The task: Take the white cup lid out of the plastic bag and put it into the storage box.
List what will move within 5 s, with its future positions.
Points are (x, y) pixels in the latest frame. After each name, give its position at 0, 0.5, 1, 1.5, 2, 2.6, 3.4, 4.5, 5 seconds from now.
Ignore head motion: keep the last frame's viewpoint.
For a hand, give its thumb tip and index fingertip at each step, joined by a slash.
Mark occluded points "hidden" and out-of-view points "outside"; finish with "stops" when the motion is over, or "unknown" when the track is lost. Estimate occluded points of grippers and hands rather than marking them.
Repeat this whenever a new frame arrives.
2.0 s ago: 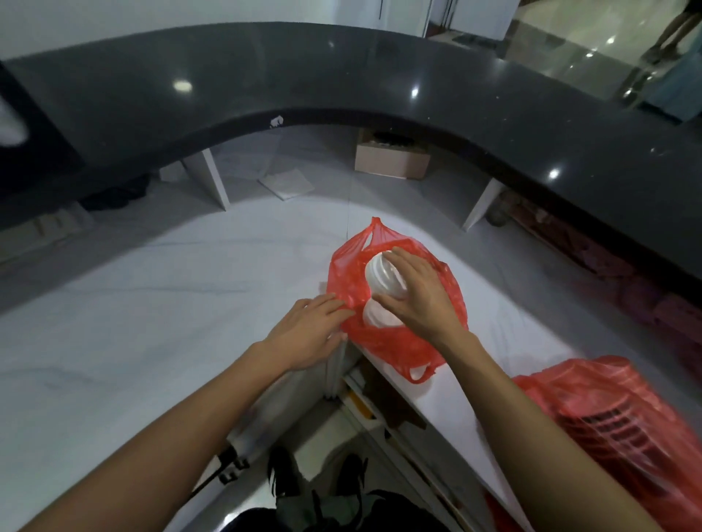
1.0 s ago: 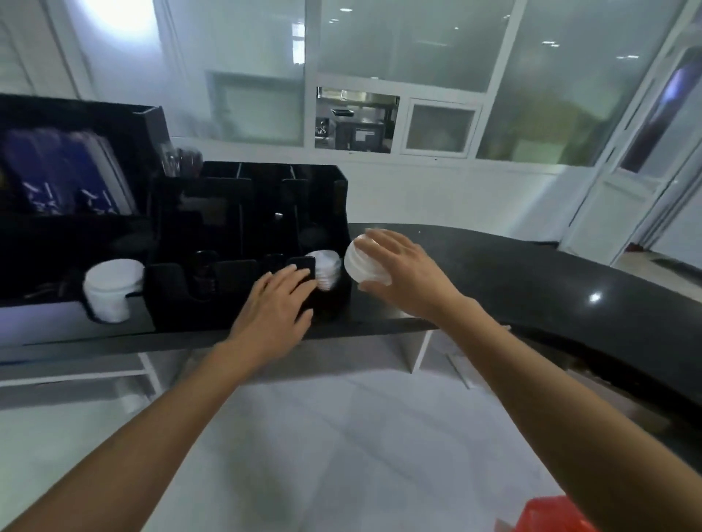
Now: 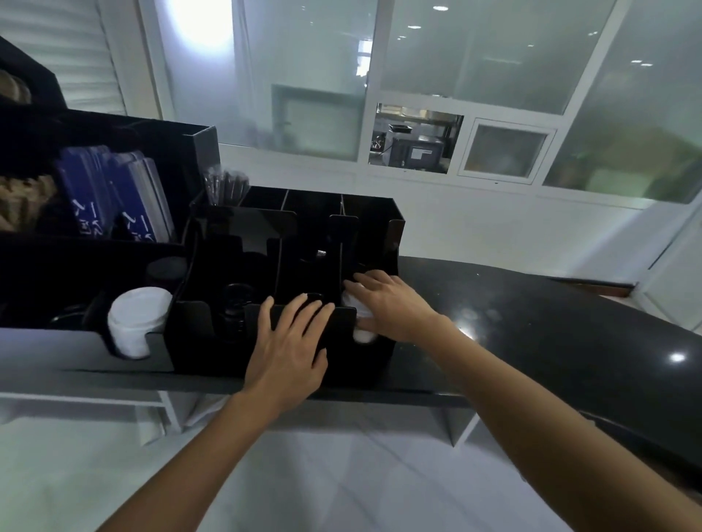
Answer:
stack of white cup lids: outside outside outside outside outside outside outside (363, 359) (296, 294)
left hand: (324, 349)/(325, 304) (322, 350)/(324, 306) (325, 353)/(324, 305) (337, 368)/(344, 332) outside outside outside (274, 399)/(289, 356) (220, 347)/(234, 309)
right hand: (353, 320)/(348, 279) (372, 322)/(350, 293) (378, 314)/(351, 299) (389, 329)/(379, 297) outside outside outside (363, 397)/(360, 346) (289, 327)/(289, 279)

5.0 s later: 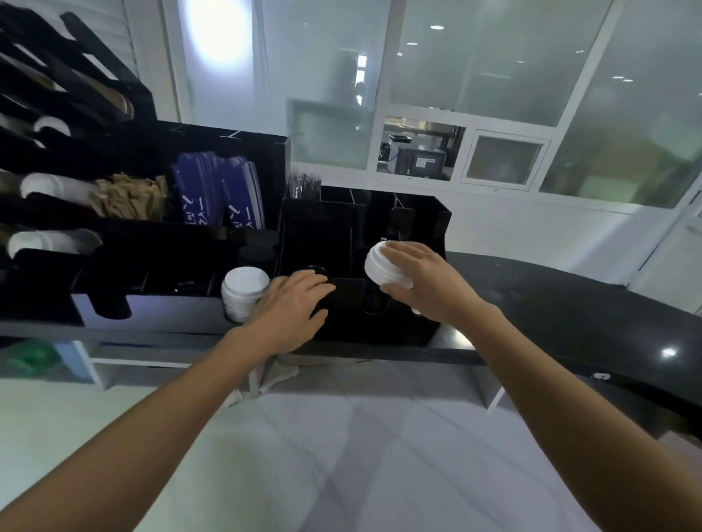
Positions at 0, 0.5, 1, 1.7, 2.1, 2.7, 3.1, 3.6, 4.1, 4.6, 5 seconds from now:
stack of white cup lids: (386, 264) (429, 254) (422, 264) (420, 271) stops
left hand: (326, 307)/(332, 279) (378, 295)/(383, 267) (405, 304)/(408, 273) (409, 315)/(405, 279) (408, 312)/(406, 275) (429, 347)/(434, 322) (595, 493)/(595, 470) outside outside outside outside
right hand: (385, 288)/(383, 252) (428, 273)/(427, 239) (421, 282)/(415, 252) (431, 293)/(423, 271) (429, 294)/(415, 271) (506, 366)/(493, 336) outside outside outside outside outside

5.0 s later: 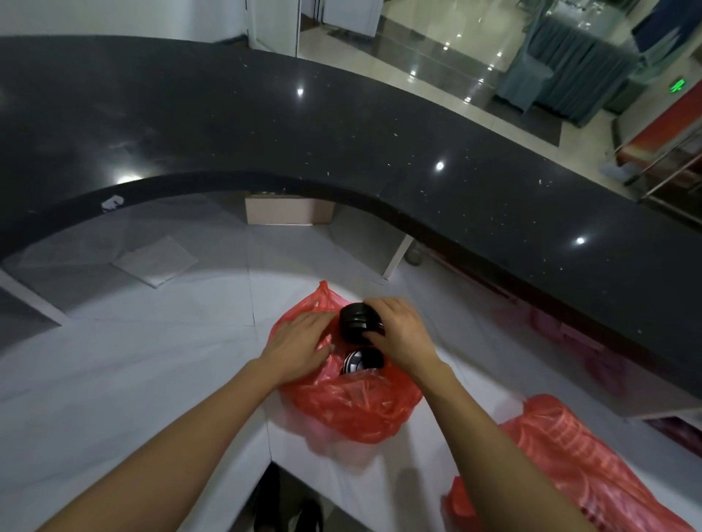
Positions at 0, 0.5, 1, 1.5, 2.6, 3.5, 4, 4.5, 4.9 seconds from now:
stack of black cup lids: (360, 322) (355, 350) (223, 465) outside hidden hidden hidden hidden hidden
small red plastic bag: (347, 375) (329, 387) (329, 387) (329, 387) (329, 387) hidden hidden hidden hidden
left hand: (331, 345)/(337, 311) (328, 327)/(329, 305) (202, 411)/(208, 392) outside unknown
right hand: (370, 335)/(366, 305) (363, 324)/(362, 305) (245, 393)/(247, 343) outside unknown

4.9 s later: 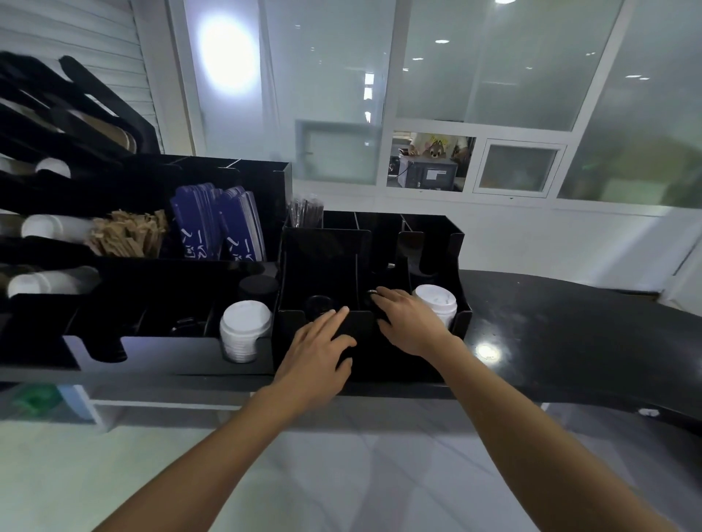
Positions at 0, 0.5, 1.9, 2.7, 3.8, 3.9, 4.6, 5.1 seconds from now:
left hand: (352, 357)/(357, 337) (352, 359)/(357, 339) outside outside outside outside outside outside
right hand: (380, 319)/(374, 292) (384, 320)/(375, 305) outside outside outside outside outside outside

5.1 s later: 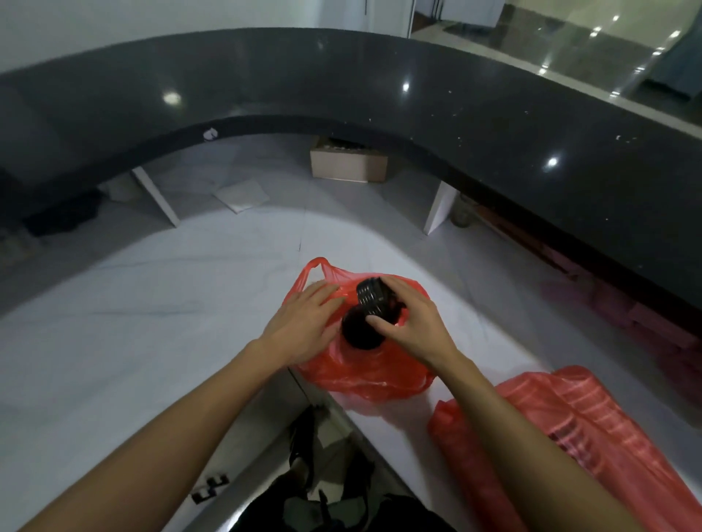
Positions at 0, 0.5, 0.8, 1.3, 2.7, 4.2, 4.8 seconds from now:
stack of black cup lids: (377, 301) (363, 317) (357, 330) (355, 326) outside outside outside
left hand: (337, 321)/(343, 294) (326, 342)/(332, 322) (330, 360)/(334, 337) (331, 363)/(334, 339) outside outside outside
right hand: (371, 317)/(382, 278) (364, 334)/(364, 289) (368, 350)/(361, 305) (359, 351)/(355, 306) outside outside outside

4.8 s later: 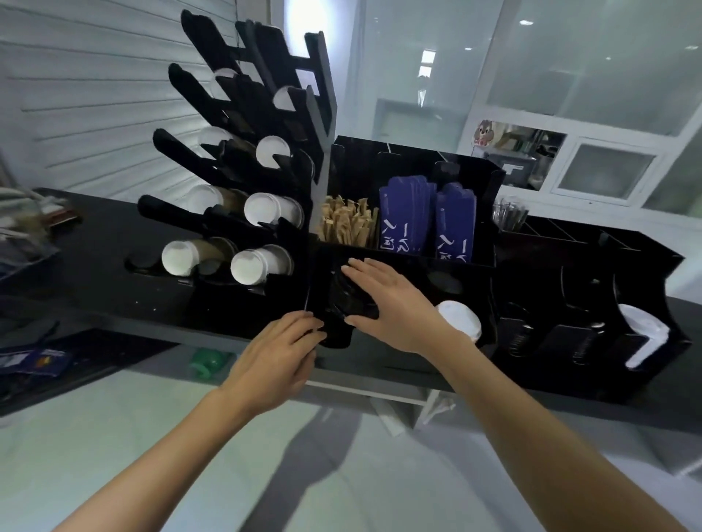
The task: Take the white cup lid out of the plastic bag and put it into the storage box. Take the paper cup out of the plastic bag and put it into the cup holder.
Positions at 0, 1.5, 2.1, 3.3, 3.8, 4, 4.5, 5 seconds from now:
stack of black cup lids: (353, 294) (328, 313) (330, 325) hidden hidden hidden hidden hidden
left hand: (312, 352)/(322, 334) (295, 355)/(304, 345) (297, 358)/(311, 337) outside unknown
right hand: (349, 315)/(346, 261) (328, 334)/(321, 305) (334, 340)/(334, 301) unknown

